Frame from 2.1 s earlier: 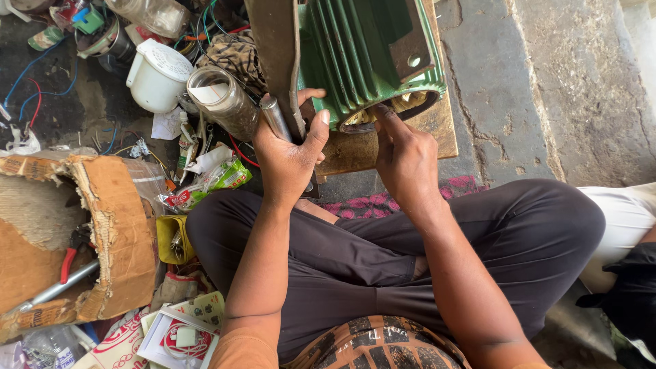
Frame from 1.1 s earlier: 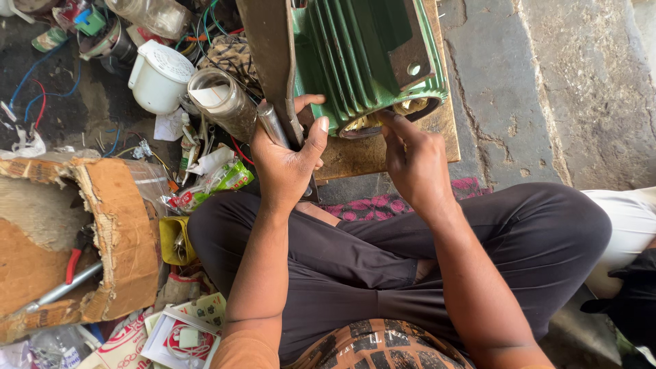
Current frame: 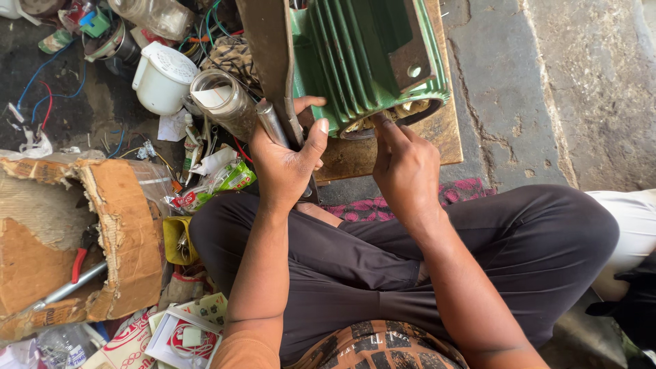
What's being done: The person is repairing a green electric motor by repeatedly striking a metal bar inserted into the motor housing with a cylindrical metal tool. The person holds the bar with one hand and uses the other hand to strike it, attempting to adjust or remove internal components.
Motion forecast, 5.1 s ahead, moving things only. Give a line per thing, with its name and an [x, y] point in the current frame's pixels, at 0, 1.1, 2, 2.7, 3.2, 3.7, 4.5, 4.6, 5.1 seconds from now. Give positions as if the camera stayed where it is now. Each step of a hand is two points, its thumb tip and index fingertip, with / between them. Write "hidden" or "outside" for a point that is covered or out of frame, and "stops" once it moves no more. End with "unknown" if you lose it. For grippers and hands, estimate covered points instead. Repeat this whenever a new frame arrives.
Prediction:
long flat metal bar: [277, 82] [279, 82] [280, 85] [275, 92] [260, 162] [392, 242] [410, 240] [412, 242] [419, 219]
shiny steel cylinder rod: [275, 128] [274, 125] [275, 128] [272, 131] [281, 213] [389, 267] [479, 239] [480, 233] [442, 177]
small yellow screwdriver: hidden hidden hidden [385, 197] [403, 221] [424, 251] [424, 251] [424, 251] hidden
left hand: [326, 123]/[316, 103] [327, 120]/[318, 101] [326, 122]/[317, 103] [326, 125]/[310, 100] [317, 199]/[311, 198] [385, 244]/[400, 247] [402, 226]/[417, 234] [400, 219]/[418, 230] [400, 183]/[419, 188]
right hand: [382, 133]/[375, 112] [388, 130]/[379, 111] [380, 122]/[371, 113] [385, 194]/[388, 187] [381, 221]/[381, 214] [396, 300]/[414, 259] [464, 248]/[473, 220] [468, 241]/[486, 221] [444, 189]/[446, 161]

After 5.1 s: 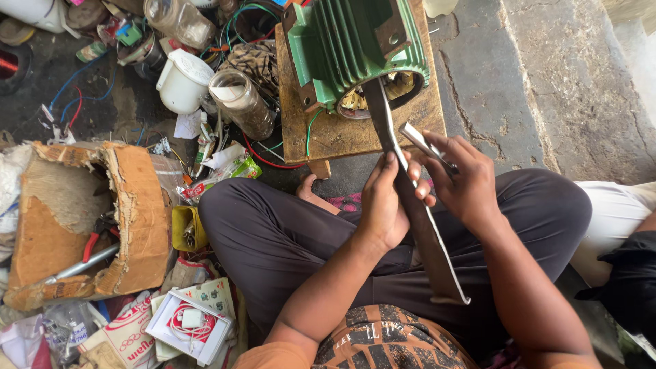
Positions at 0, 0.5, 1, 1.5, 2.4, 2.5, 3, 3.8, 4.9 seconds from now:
shiny steel cylinder rod: [427, 148] [419, 130] [421, 128] [421, 126] stops
left hand: [390, 154]/[407, 158] [391, 140]/[407, 148] stops
right hand: [430, 159]/[430, 131] [420, 147]/[423, 118] [420, 145]/[424, 114] [421, 143]/[424, 113] [419, 143]/[423, 113] [419, 142]/[423, 114] [419, 144]/[423, 114] [417, 144]/[422, 114] [420, 143]/[423, 109]

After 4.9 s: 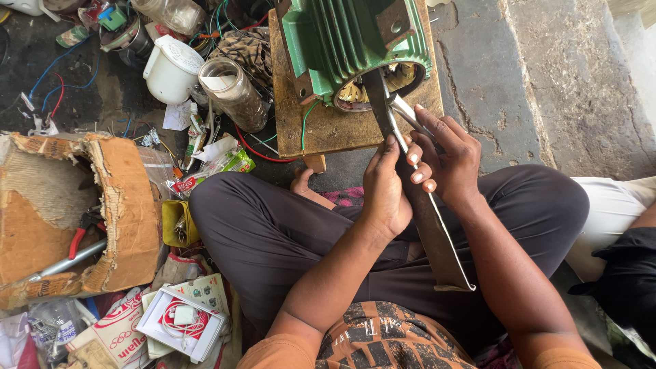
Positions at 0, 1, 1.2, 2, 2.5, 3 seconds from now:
shiny steel cylinder rod: [416, 120] [415, 119] [414, 119] [416, 118] [415, 111] [431, 118]
right hand: [419, 141]/[422, 105] [418, 140]/[421, 105] [418, 140]/[421, 105] [419, 135]/[424, 105] [419, 128]/[420, 100] [428, 129]/[437, 104]

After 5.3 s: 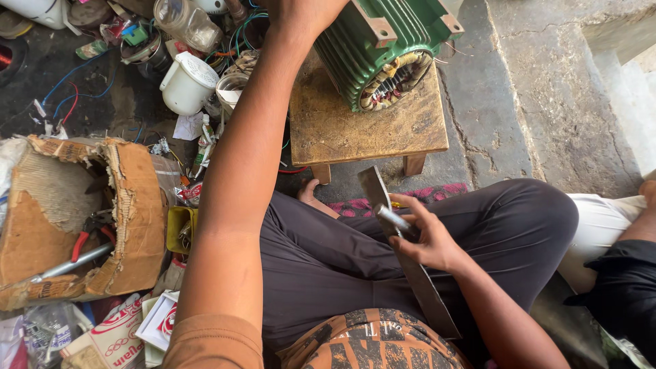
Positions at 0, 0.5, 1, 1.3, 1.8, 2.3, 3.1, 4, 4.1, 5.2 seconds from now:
long flat metal bar: [406, 252] [397, 257] [399, 258] [402, 257] [406, 265] [383, 241] stops
shiny steel cylinder rod: [397, 222] [381, 230] [382, 233] [386, 227] [374, 231] [376, 229] [376, 102] [374, 102] [377, 99] [379, 94]
right hand: [393, 241]/[389, 199] [388, 247]/[372, 197] [388, 248]/[372, 204] [389, 244]/[375, 203] [383, 247]/[372, 214] [395, 246]/[382, 224] [376, 115]/[370, 91] [376, 110]/[367, 86] [381, 111]/[373, 85] [393, 121]/[384, 92]

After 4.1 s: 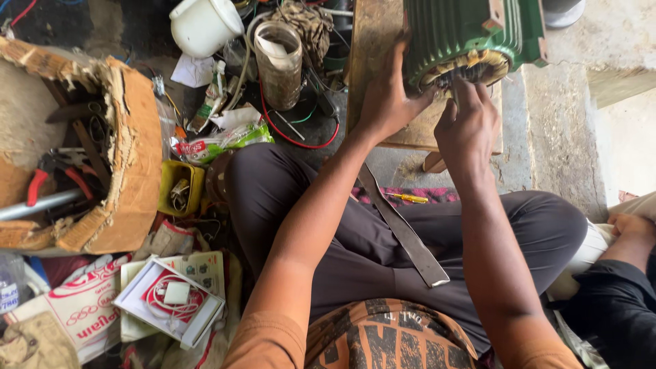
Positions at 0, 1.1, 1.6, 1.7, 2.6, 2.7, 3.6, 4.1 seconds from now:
shiny steel cylinder rod: [457, 90] [463, 85] [461, 88] [459, 87] [414, 210] [409, 213] [393, 223] [394, 222]
left hand: [435, 91]/[407, 32] [444, 91]/[403, 38] [441, 97]/[422, 81] [443, 104]/[430, 90] [465, 124]/[456, 84] [464, 126]/[458, 81] [467, 113]/[461, 70] [464, 115]/[459, 74]
right hand: [455, 103]/[460, 75] [467, 116]/[470, 85] [459, 110]/[464, 78] [460, 117]/[465, 84] [437, 226]/[432, 211] [432, 227]/[429, 214] [393, 239]/[403, 226] [396, 236]/[406, 232]

